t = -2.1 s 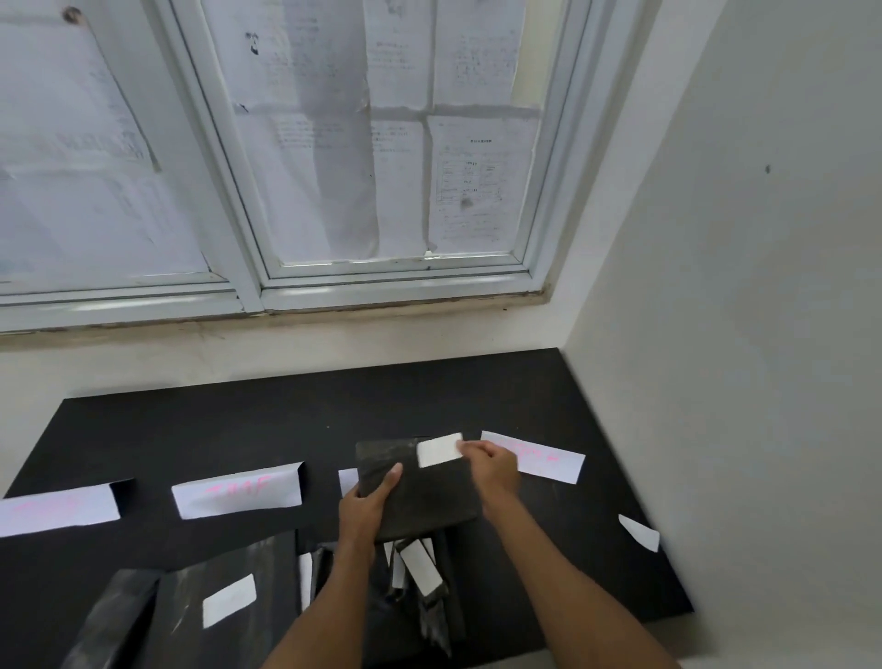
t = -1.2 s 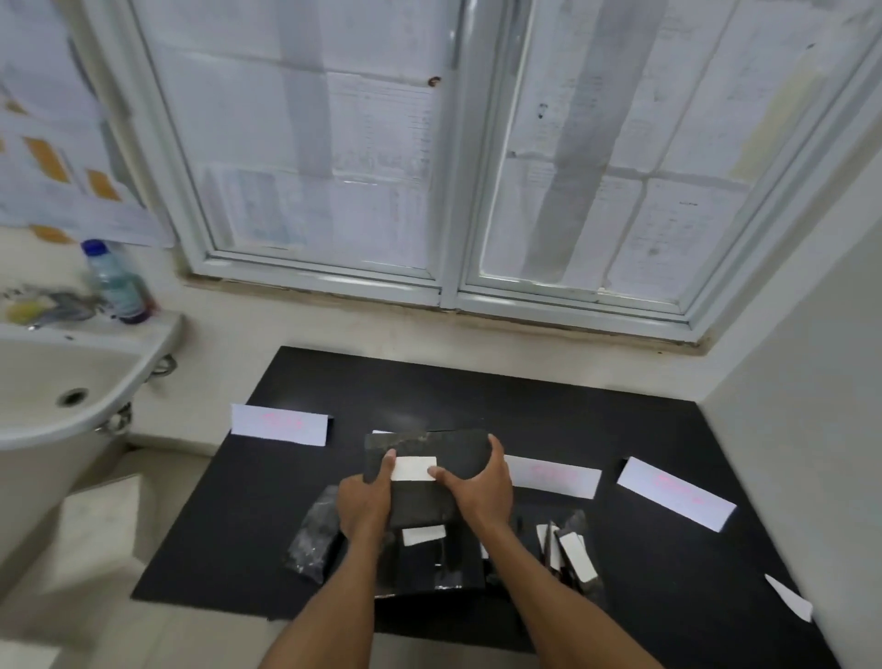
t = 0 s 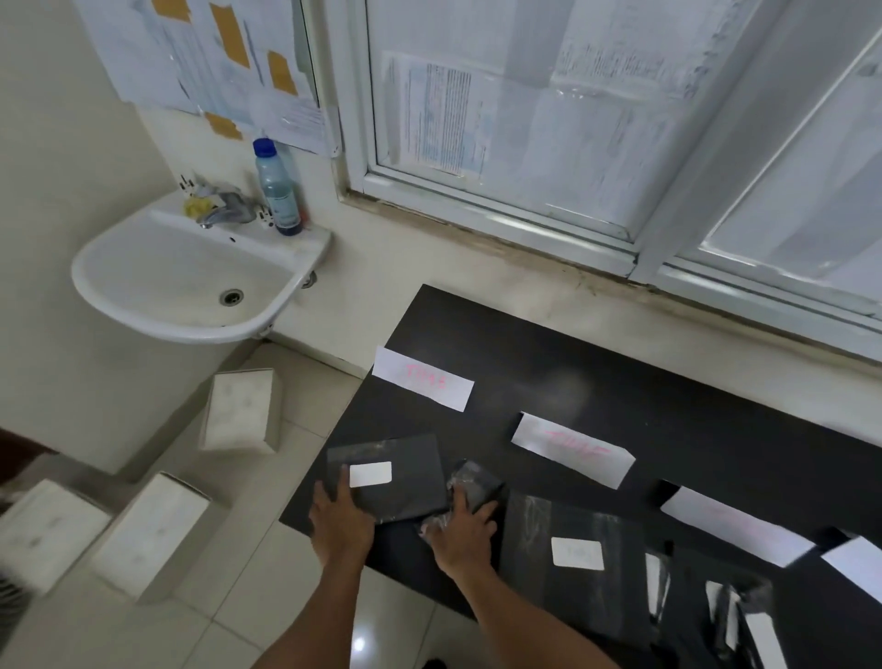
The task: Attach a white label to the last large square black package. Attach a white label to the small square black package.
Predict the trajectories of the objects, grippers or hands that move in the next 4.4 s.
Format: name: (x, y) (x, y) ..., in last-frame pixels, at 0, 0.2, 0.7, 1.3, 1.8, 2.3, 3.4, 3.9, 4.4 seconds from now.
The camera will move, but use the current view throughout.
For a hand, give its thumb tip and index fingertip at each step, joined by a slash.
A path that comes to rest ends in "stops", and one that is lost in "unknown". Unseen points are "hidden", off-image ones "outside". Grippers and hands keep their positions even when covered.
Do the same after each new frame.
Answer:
large flat black package: (387, 479) (386, 480) (383, 482) (368, 484) (372, 467) stops
small oblong black package: (466, 494) (469, 491) (475, 497) (531, 455) (801, 551) outside outside (716, 602) (620, 555)
white label: outside outside outside outside outside outside outside (730, 603) (628, 565)
left hand: (363, 509)/(339, 468) (373, 518)/(358, 470) (387, 524)/(384, 462) (448, 462)/(438, 442) (815, 578)/(817, 573) outside outside (730, 651)/(741, 612) (605, 591)/(576, 507)
right hand: (430, 521)/(455, 484) (433, 526)/(452, 472) (442, 540)/(455, 490) (506, 476)/(537, 445) (819, 586)/outside outside outside (755, 597)/(759, 583) (656, 559)/(659, 563)

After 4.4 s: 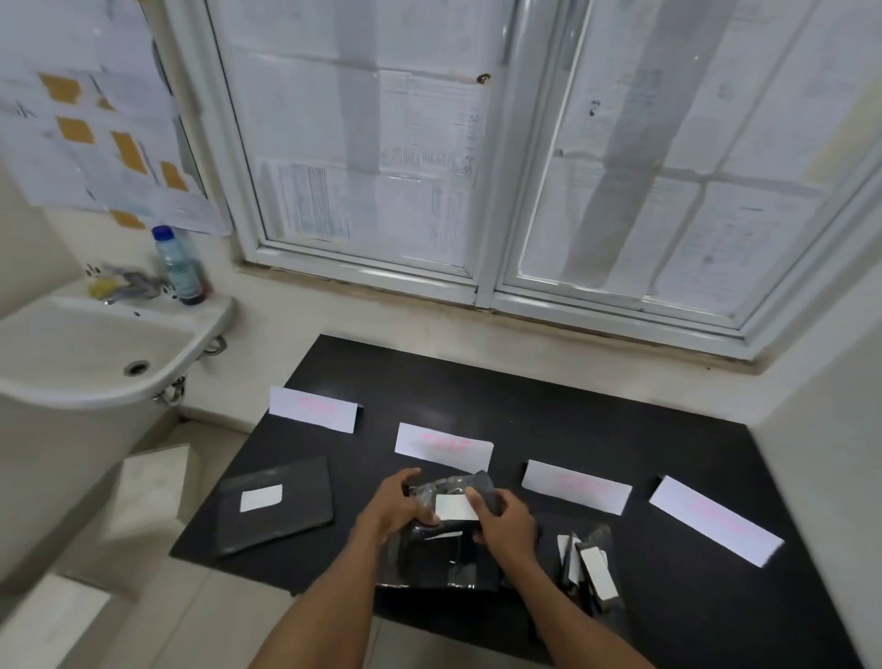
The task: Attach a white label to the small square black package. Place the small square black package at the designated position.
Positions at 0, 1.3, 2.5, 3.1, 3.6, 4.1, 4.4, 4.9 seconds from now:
small oblong black package: (452, 502) (461, 528) (473, 438) (457, 393) (444, 363) (453, 384) stops
white label: (456, 508) (465, 531) (474, 440) (461, 394) (447, 365) (457, 388) stops
left hand: (435, 528)/(421, 474) (435, 471)/(405, 456) (462, 431)/(439, 406) (440, 400)/(448, 390) (429, 368)/(424, 354) (436, 381)/(426, 366) stops
right hand: (470, 494)/(479, 500) (511, 493)/(545, 489) (485, 447)/(482, 436) (470, 404)/(473, 388) (454, 375)/(474, 361) (474, 390)/(478, 384) (472, 395)/(483, 385) (470, 394)/(482, 377)

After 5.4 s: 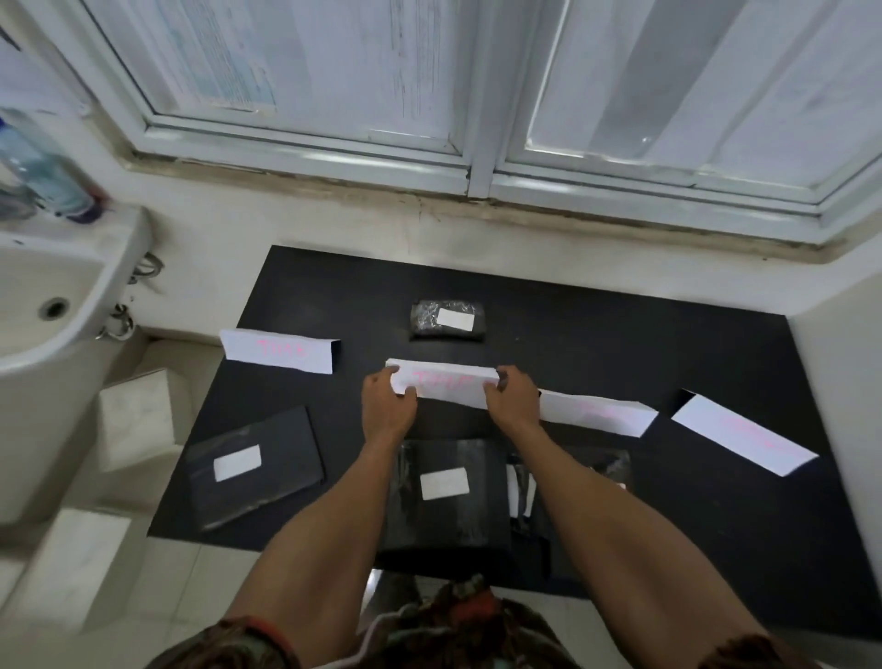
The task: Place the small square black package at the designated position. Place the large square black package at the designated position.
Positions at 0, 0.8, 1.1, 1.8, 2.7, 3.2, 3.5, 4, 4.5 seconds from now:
small oblong black package: (448, 319) (448, 319) (448, 319) (448, 319) (448, 319) (445, 315) (444, 313) (442, 310) (511, 286)
white label: (455, 319) (455, 319) (455, 319) (455, 319) (455, 319) (452, 317) (451, 316) (448, 314) (522, 298)
large glossy black package: (445, 492) (434, 488) (423, 475) (415, 424) (419, 380) (422, 304) (402, 295) (367, 301) (407, 307)
left hand: (413, 387)/(398, 368) (419, 503)/(360, 452) (419, 477)/(377, 460) (401, 436)/(336, 434) (404, 379)/(398, 366) (369, 286)/(373, 298) (377, 268)/(355, 283) (332, 269)/(325, 291) (370, 272)/(367, 290)
right hand: (487, 383)/(496, 373) (457, 481)/(482, 426) (443, 462)/(470, 407) (455, 408)/(511, 379) (440, 359)/(465, 339) (426, 286)/(486, 269) (419, 263)/(457, 242) (439, 341)/(455, 293) (520, 315)/(538, 287)

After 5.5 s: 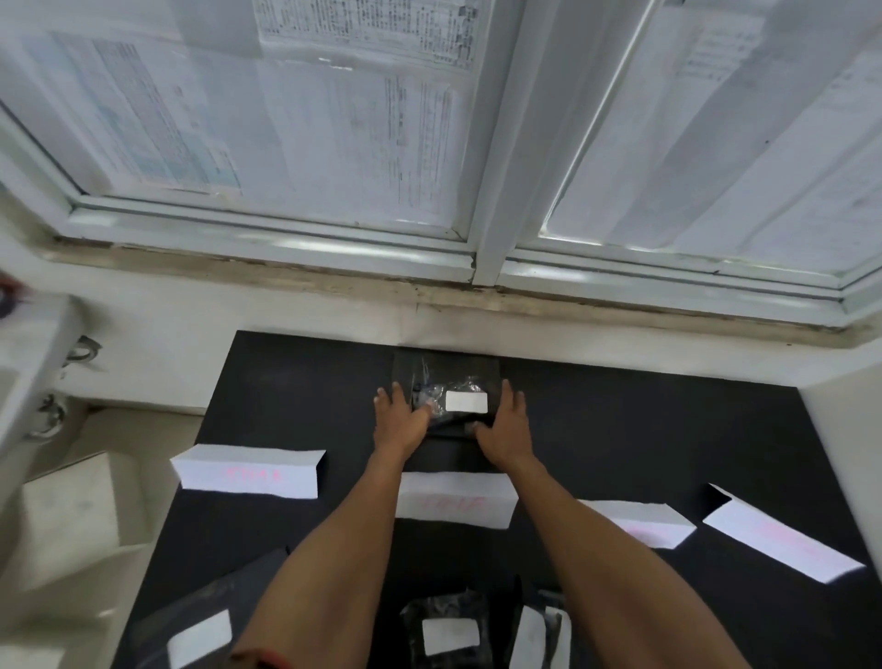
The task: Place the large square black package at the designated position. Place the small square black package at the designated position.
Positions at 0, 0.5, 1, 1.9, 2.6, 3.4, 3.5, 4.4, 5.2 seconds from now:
small square black package: (446, 632) (446, 632) (445, 621) (473, 560) (487, 571) (453, 590) (447, 592) (300, 391) (298, 375)
left hand: (429, 401)/(395, 384) (415, 575)/(385, 558) (444, 668)/(418, 658) (502, 655)/(455, 597) outside/(464, 585) outside/(455, 651) outside/(449, 659) (263, 406)/(276, 384) (256, 370)/(235, 354)
right hand: (474, 425)/(507, 383) (477, 572)/(486, 560) (468, 656)/(484, 603) (471, 667)/(459, 625) (532, 631)/(535, 579) (498, 652)/(470, 639) (490, 651)/(462, 642) (310, 409)/(310, 397) (312, 386)/(334, 376)

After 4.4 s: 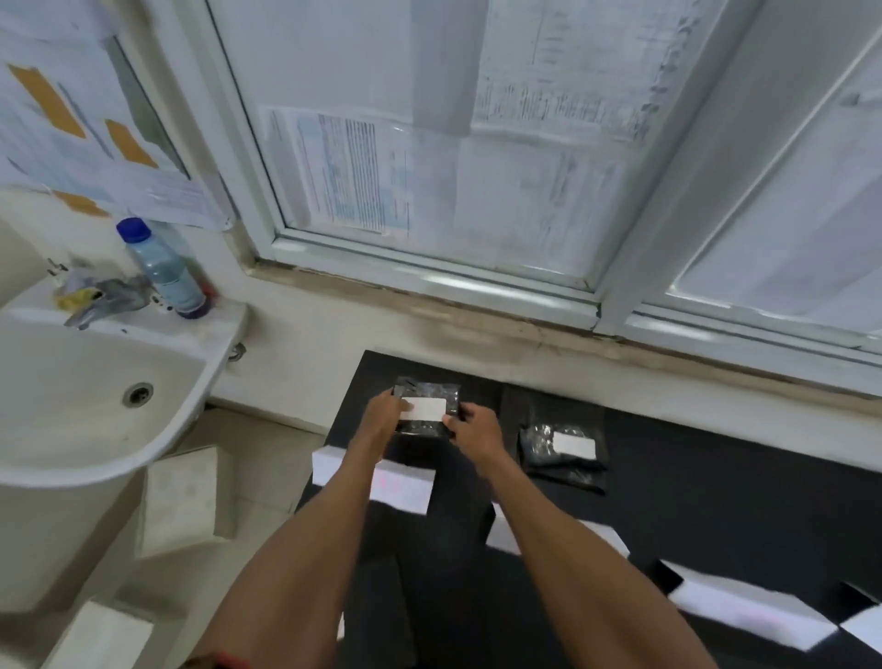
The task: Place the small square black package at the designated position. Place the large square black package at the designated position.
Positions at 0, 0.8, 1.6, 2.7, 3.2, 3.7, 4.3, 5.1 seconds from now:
large flat black package: (372, 614) (372, 614) (336, 626) (422, 589) (725, 599) outside outside outside
white label: (340, 626) (340, 626) (316, 631) (407, 581) (725, 590) outside outside outside
left hand: (406, 414)/(417, 397) (394, 384)/(374, 368) outside/(298, 645) (385, 600)/(360, 524) (680, 597)/(719, 574) outside outside outside
right hand: (442, 424)/(441, 414) (438, 405)/(454, 400) outside/(333, 641) (440, 606)/(443, 575) (770, 625)/(779, 586) outside outside outside

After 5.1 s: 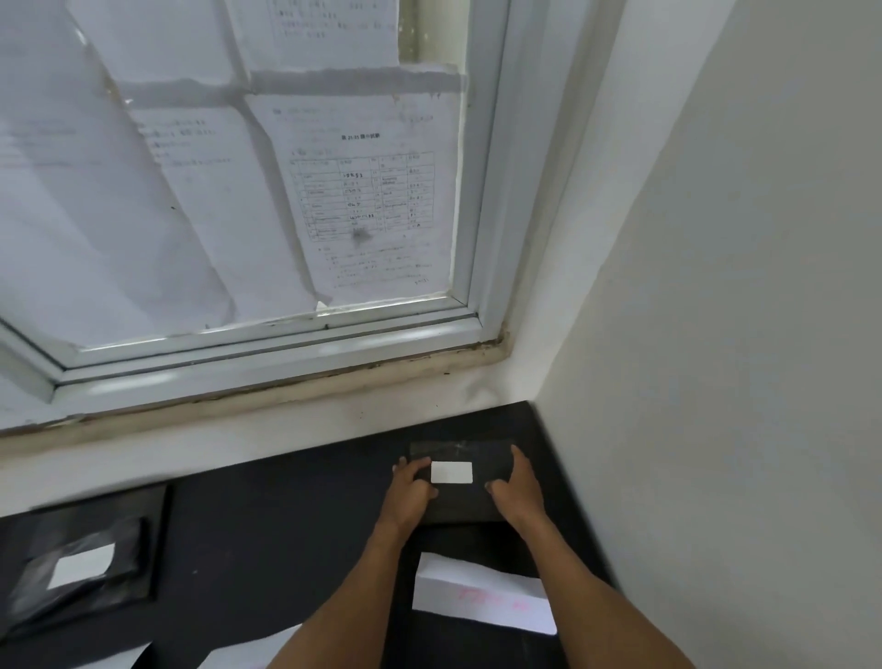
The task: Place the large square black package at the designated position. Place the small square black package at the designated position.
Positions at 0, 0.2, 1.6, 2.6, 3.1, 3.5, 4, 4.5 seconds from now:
small flat black package: hidden hidden outside outside outside outside outside (170, 623)
left hand: (432, 497)/(431, 459) (416, 508)/(415, 469) outside outside outside outside outside outside/(109, 637)
right hand: (492, 489)/(514, 447) (474, 491)/(490, 454) outside outside outside outside outside outside/(182, 601)

